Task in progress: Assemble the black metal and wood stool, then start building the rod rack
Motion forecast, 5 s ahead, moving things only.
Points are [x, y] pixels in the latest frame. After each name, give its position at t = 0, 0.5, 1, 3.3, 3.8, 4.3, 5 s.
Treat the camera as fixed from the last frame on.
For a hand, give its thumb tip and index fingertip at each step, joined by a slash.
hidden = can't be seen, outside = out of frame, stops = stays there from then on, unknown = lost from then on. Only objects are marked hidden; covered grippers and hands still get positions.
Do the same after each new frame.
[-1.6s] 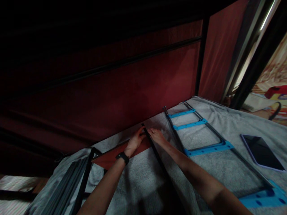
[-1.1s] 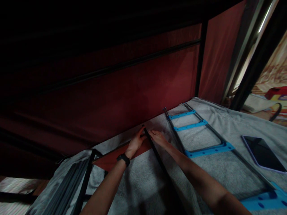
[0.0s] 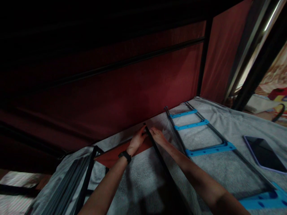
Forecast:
black metal and wood stool: [131, 172] [131, 173] [132, 178] [135, 188] [130, 194] [113, 187] outside
right hand: [150, 131]/[148, 133] [151, 132]/[148, 134] [152, 131]/[149, 133] [148, 130]/[148, 134] [151, 127]/[150, 129] [153, 108]/[152, 115] [186, 164]/[174, 160]

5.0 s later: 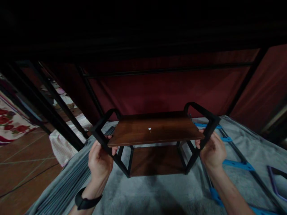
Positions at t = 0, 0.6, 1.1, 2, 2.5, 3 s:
black metal and wood stool: [156, 142] [151, 146] [150, 149] [150, 150] [144, 153] [145, 149]
left hand: [100, 142]/[105, 141] [97, 146]/[104, 140] [99, 149]/[103, 145] [104, 150]/[107, 147] [102, 151]/[103, 151] [98, 151]/[102, 147]
right hand: [211, 134]/[202, 132] [210, 136]/[207, 135] [208, 137]/[211, 139] [210, 137]/[215, 144] unknown

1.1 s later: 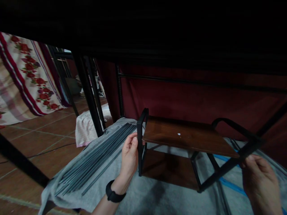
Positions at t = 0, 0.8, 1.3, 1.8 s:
right hand: [244, 156]/[245, 160] [246, 157]/[251, 166] unknown

